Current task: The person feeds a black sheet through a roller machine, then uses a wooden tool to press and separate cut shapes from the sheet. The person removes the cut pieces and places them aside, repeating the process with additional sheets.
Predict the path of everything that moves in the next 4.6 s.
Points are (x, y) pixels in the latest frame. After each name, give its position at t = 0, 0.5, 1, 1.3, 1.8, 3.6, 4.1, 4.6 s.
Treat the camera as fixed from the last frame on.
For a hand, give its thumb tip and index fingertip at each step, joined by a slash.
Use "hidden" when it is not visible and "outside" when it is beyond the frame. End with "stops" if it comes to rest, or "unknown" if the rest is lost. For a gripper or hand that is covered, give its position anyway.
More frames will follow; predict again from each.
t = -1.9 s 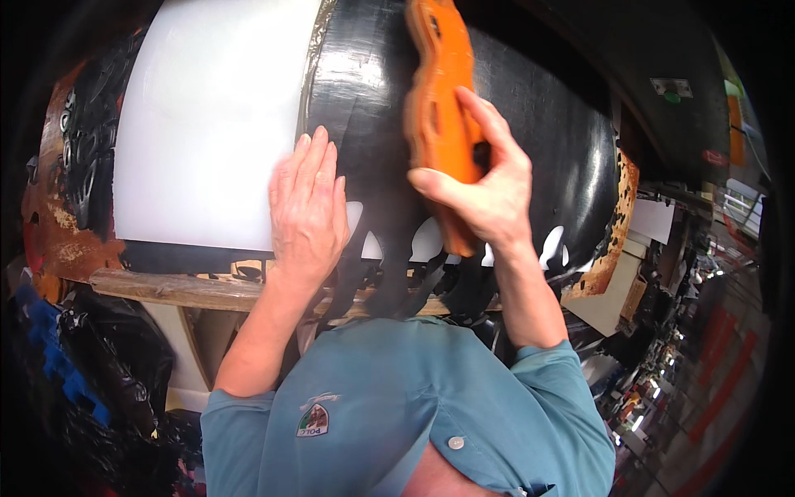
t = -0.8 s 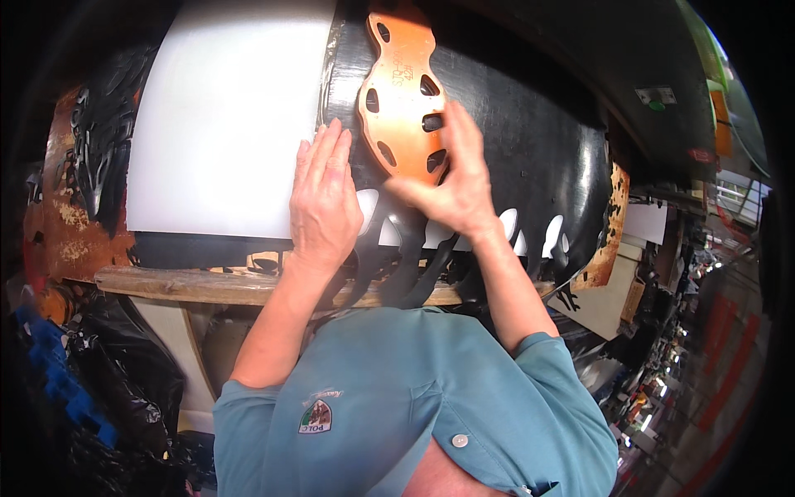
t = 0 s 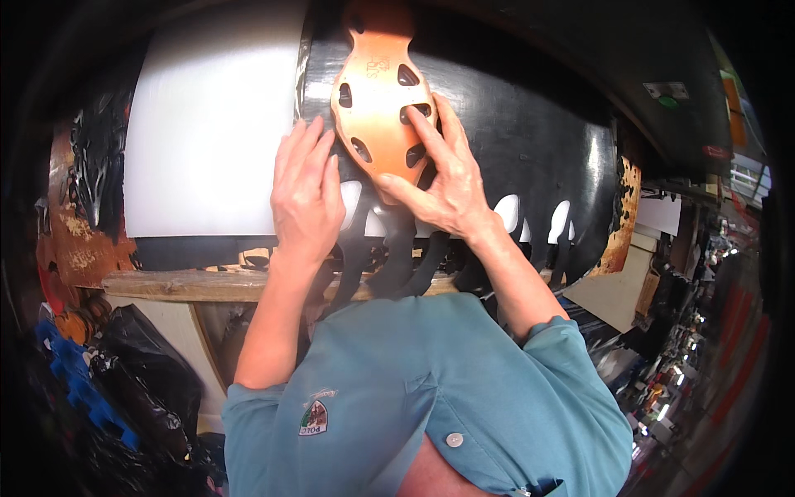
orange wooden sole-shaped cutting die: (380, 75) (365, 106) hidden hidden hidden (480, 290) (450, 249) (423, 252)
large black rubber sheet: (472, 130) (466, 167) (476, 208) (467, 218) (458, 213) (446, 378) (446, 378) (470, 367)
sliding wooden tray with white cutting board: (360, 137) (407, 159) (423, 205) (431, 219) (414, 216) (389, 331) (389, 331) (418, 334)
left hand: (324, 161)/(327, 134) (356, 241)/(350, 250) (347, 207)/(337, 217) (347, 204)/(337, 216) (354, 205)/(340, 219) (367, 336)/(326, 331) (365, 333)/(357, 322) (397, 375)/(395, 382)
right hand: (388, 181)/(415, 115) (434, 210)/(442, 194) (616, 205)/(601, 204) (530, 208)/(535, 218) (530, 202)/(533, 209) (467, 365)/(494, 300) (476, 301)/(493, 278) (471, 343)/(475, 347)

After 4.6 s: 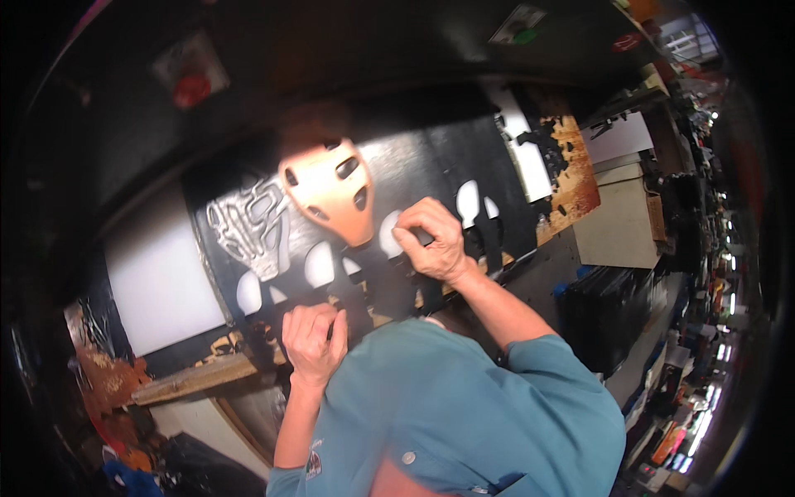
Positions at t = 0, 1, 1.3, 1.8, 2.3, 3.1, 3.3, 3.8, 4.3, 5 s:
orange wooden sole-shaped cutting die: (318, 164) (318, 164) (318, 164) (318, 164) (326, 142) (382, 111) (416, 101) (399, 121) (402, 127) hidden
large black rubber sheet: (360, 205) (410, 278) (403, 278) (383, 234) (358, 156) (358, 156) (358, 156) (358, 156) (374, 177) (394, 238)
sliding wooden tray with white cutting board: (317, 224) (370, 288) (372, 285) (355, 245) (320, 177) (320, 177) (320, 177) (320, 177) (348, 191) (363, 249)
left hand: (338, 313)/(334, 320) (353, 296)/(348, 301) (354, 290)/(348, 297) (364, 295)/(361, 303) (300, 196)/(298, 172) (339, 195)/(324, 197) (334, 197)/(304, 170) (339, 199)/(318, 169) (342, 281)/(347, 281) (337, 265)/(333, 277)
right hand: (399, 229)/(404, 229) (451, 228)/(461, 234) (453, 224)/(460, 227) (422, 255)/(422, 231) (327, 207)/(342, 136) (411, 134)/(385, 105) (437, 142)/(422, 101) (403, 175)/(412, 126) (436, 222)/(432, 205) (529, 117)/(524, 116)

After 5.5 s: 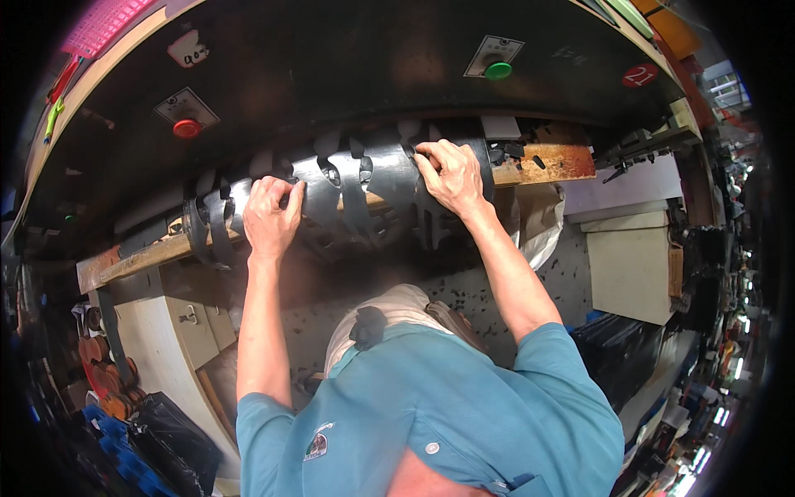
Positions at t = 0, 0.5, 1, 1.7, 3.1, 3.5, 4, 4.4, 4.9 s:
orange wooden sole-shaped cutting die: hidden hidden (388, 154) (408, 162) (543, 141) (550, 160) (479, 148) stops
large black rubber sheet: (342, 174) (342, 176) (360, 206) (371, 207) stops
sliding wooden tray with white cutting board: (323, 186) (324, 188) (337, 213) (347, 219) stops
left hand: (299, 184)/(289, 193) (306, 195)/(299, 201) (349, 294)/(341, 295) (347, 223)/(347, 212) (413, 224)/(406, 182) (423, 169)/(408, 137) (408, 170)/(395, 139) (419, 139)/(411, 113) (415, 132)/(412, 128)
right hand: (420, 156)/(422, 149) (429, 164)/(427, 156) (411, 191)/(431, 155) (555, 195)/(558, 177) (552, 192)/(544, 152) (550, 213)/(551, 171) (476, 214)/(488, 160) (476, 212)/(485, 161) (475, 212)/(483, 164)

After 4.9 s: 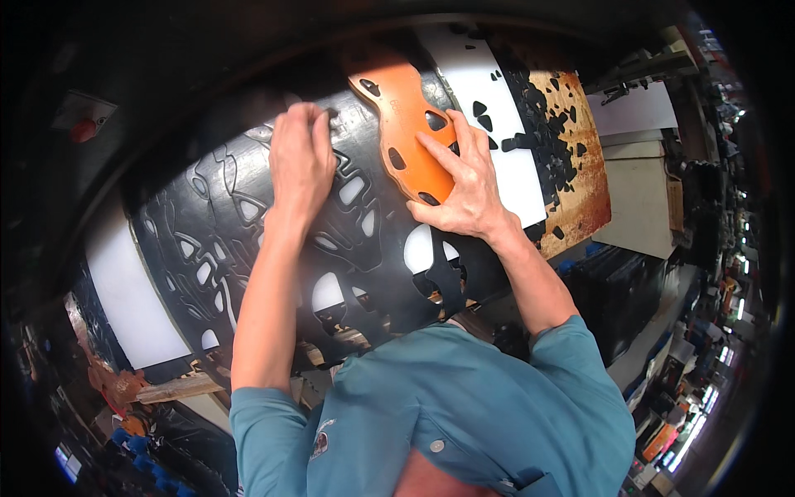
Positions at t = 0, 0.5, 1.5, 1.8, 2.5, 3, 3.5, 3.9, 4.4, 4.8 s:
orange wooden sole-shaped cutting die: (407, 118) (398, 121) (413, 143) (413, 143) hidden hidden (416, 133) (409, 108) (440, 99) (551, 83)
large black rubber sheet: (304, 211) (304, 211) (319, 221) (316, 231) (339, 243) (336, 242) (309, 218) (310, 197) stops
sliding wooden tray with white cutting board: (292, 221) (292, 221) (304, 227) (304, 235) (330, 247) (327, 248) (297, 224) (298, 207) stops
small black rubber scrap: (330, 113) (312, 128) hidden hidden hidden hidden hidden hidden hidden hidden
left hand: (323, 119)/(319, 114) (304, 132)/(301, 127) (377, 317)/(380, 313) (365, 294)/(362, 300) (367, 280)/(360, 281) (375, 275)/(363, 277) (384, 303)/(373, 298) (394, 189)/(379, 152) (448, 183)/(421, 150) (414, 180)/(407, 171)
right hand: (421, 201)/(423, 137) (416, 194)/(412, 127) (546, 156)/(557, 137) (560, 131)/(555, 131) (491, 207)/(495, 211) (495, 205)/(497, 205) (431, 180)/(464, 111) (423, 191)/(441, 115) (472, 157)/(455, 95) (594, 144)/(534, 86)

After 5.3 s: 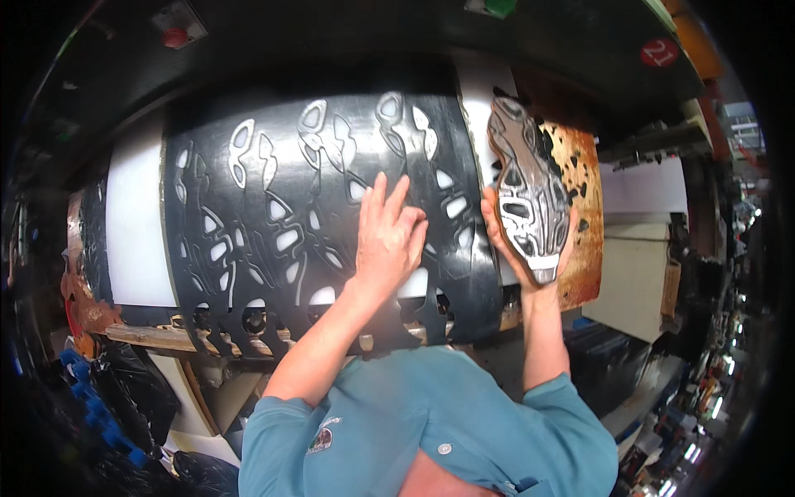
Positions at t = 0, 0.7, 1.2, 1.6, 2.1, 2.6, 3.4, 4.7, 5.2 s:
orange wooden sole-shaped cutting die: (528, 184) (475, 184) (477, 186) (470, 177) (577, 180) (523, 180) (454, 194) (500, 173) (485, 191)
large black rubber sheet: (317, 211) (317, 211) (317, 211) (317, 211) (317, 211) (317, 211) (317, 211) (323, 228) (300, 222)
left hand: (419, 228)/(417, 215) (414, 223)/(413, 216) (413, 221)/(412, 217) (411, 221)/(410, 215) (409, 221)/(410, 214) (407, 217)/(409, 209) (399, 211)/(403, 203) (208, 279)/(184, 269) (195, 286)/(201, 286)
right hand: (574, 207)/(508, 184) (499, 221)/(505, 197) (528, 207)/(537, 195) (457, 258)/(493, 191) (639, 247)/(555, 176) (555, 199)/(520, 184) (517, 163)/(529, 146) (494, 235)/(518, 184) (263, 318)/(239, 278)

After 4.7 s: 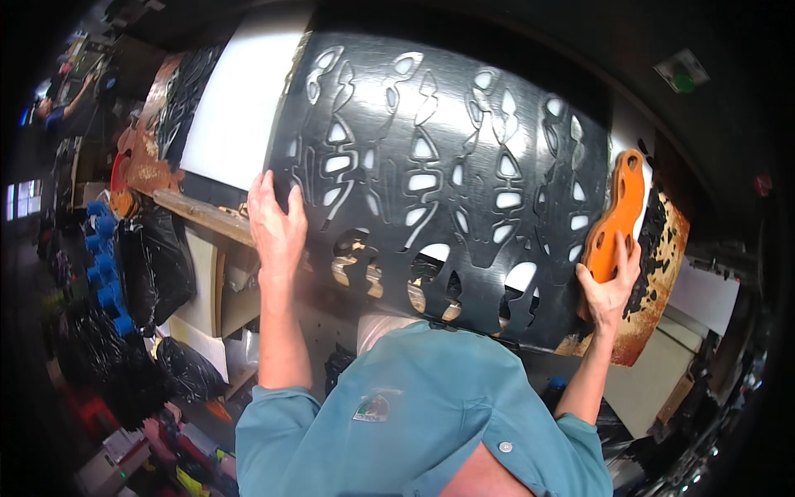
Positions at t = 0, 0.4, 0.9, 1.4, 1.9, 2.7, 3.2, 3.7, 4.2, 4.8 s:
large black rubber sheet: (441, 186) (418, 170) stops
black sole-shaped rubber cutout: (320, 143) (320, 143) (318, 149) (325, 130) (334, 135) (441, 129) (460, 117) stops
black sole-shaped rubber cutout: (404, 155) (404, 155) (404, 155) (404, 155) (404, 155) (404, 155) (404, 155) (398, 171) (416, 153) (418, 154)
left hand: (307, 182)/(285, 162) (287, 184)/(291, 187) (275, 183)/(262, 173) (337, 161)/(331, 165) (296, 152)/(314, 169) (309, 211)/(312, 195) (341, 228)/(345, 218) (387, 233)/(381, 226) (426, 185)/(418, 188) (421, 194)/(407, 199)
right hand: (587, 268)/(625, 233) (361, 245)/(358, 195) (344, 175)/(337, 174) (336, 161)/(332, 153) (367, 140)/(357, 152) (440, 190)/(432, 172) (392, 269)/(394, 223) (434, 190)/(431, 210) (434, 189)/(420, 186) (437, 178)/(421, 193)

